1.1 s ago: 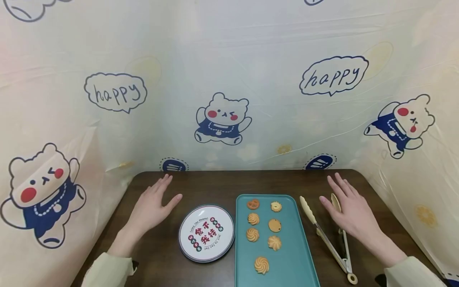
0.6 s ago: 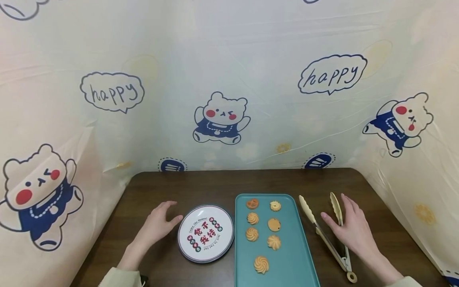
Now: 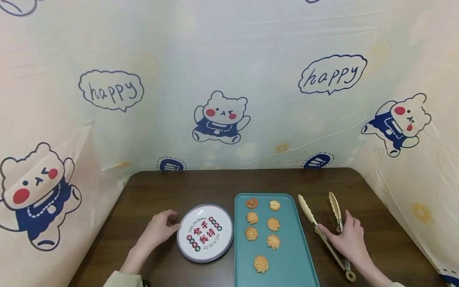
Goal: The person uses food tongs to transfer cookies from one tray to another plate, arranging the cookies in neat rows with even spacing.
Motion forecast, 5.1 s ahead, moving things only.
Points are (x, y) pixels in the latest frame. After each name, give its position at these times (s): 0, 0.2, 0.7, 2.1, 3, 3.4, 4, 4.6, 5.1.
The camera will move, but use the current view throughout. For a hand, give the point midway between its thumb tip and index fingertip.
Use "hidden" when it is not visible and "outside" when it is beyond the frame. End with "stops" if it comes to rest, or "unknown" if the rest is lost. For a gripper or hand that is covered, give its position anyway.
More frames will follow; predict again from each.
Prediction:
metal tongs with cream tips: (332, 235) (332, 235) (332, 235) (332, 217) (311, 212) (303, 216) (302, 217) (298, 215) (295, 213)
pale yellow cookie: (275, 206) (275, 206) (275, 206) (275, 206) (275, 206) (275, 206) (275, 206) (270, 203) (266, 201)
right hand: (328, 219) (326, 222) (324, 224) (323, 212) (297, 208) (293, 214) (292, 216) unknown

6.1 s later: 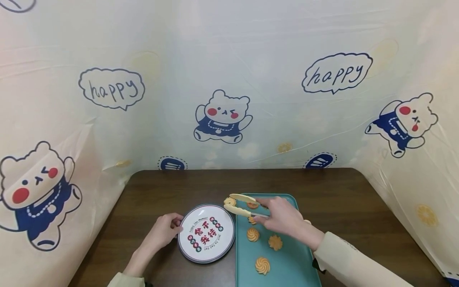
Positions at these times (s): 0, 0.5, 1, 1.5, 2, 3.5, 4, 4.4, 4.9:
metal tongs with cream tips: (260, 210) (242, 215) (231, 220) (227, 220) (227, 220) (279, 211) (298, 224) (304, 233) (304, 234)
pale yellow cookie: (230, 203) (213, 211) (204, 215) stops
right hand: (248, 210) (230, 217) (219, 221) (216, 221) (216, 221) (267, 210) (288, 224) (293, 232) (294, 235)

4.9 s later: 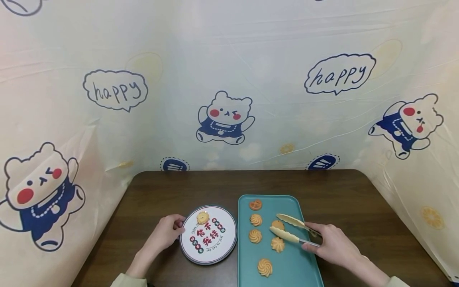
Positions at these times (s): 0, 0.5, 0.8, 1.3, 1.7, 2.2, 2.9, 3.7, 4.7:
metal tongs with cream tips: (307, 236) (308, 237) (308, 237) (308, 236) (305, 229) (293, 220) (272, 212) (250, 214) (242, 218)
round golden brown cookie: (278, 226) (278, 226) (278, 226) (278, 224) (275, 219) (263, 212) (244, 206) (224, 210) (218, 216)
right hand: (297, 237) (297, 238) (297, 238) (297, 236) (294, 230) (281, 220) (261, 212) (239, 215) (231, 221)

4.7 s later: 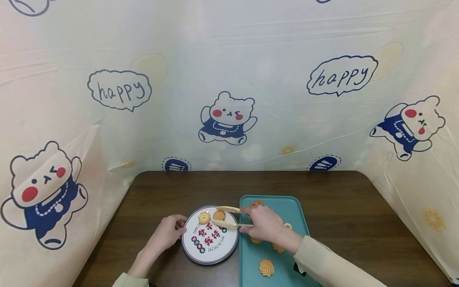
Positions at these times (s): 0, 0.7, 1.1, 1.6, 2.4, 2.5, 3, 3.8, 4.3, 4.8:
metal tongs with cream tips: (244, 218) (244, 219) (244, 219) (246, 216) (273, 209) (277, 210) (301, 226) (308, 252) stops
right hand: (233, 221) (233, 220) (233, 221) (236, 217) (261, 208) (266, 209) (289, 225) (295, 252) stops

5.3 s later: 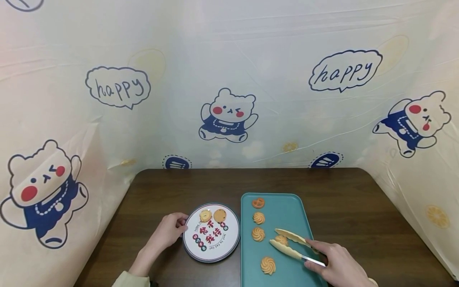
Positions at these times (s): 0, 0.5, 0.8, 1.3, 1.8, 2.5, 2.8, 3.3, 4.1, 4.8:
metal tongs with cream tips: (311, 254) (311, 252) (310, 247) (299, 233) (278, 224) (243, 224) (233, 226) (225, 228) (221, 229) (221, 229)
flower-shaped cookie: (281, 241) (281, 239) (281, 234) (270, 225) (251, 219) (217, 223) (208, 227) (201, 229) (197, 229) (197, 231)
right hand: (297, 254) (298, 254) (297, 249) (287, 234) (266, 226) (231, 226) (221, 228) (212, 231) (208, 231) (208, 231)

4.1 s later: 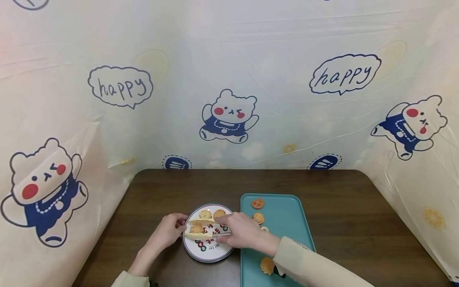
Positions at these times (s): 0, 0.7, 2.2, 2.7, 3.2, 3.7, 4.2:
metal tongs with cream tips: (221, 230) (221, 229) (279, 232) (300, 251) (308, 271) (308, 274) (308, 275)
right hand: (208, 231) (208, 231) (266, 232) (286, 251) (294, 270) (295, 275) (294, 275)

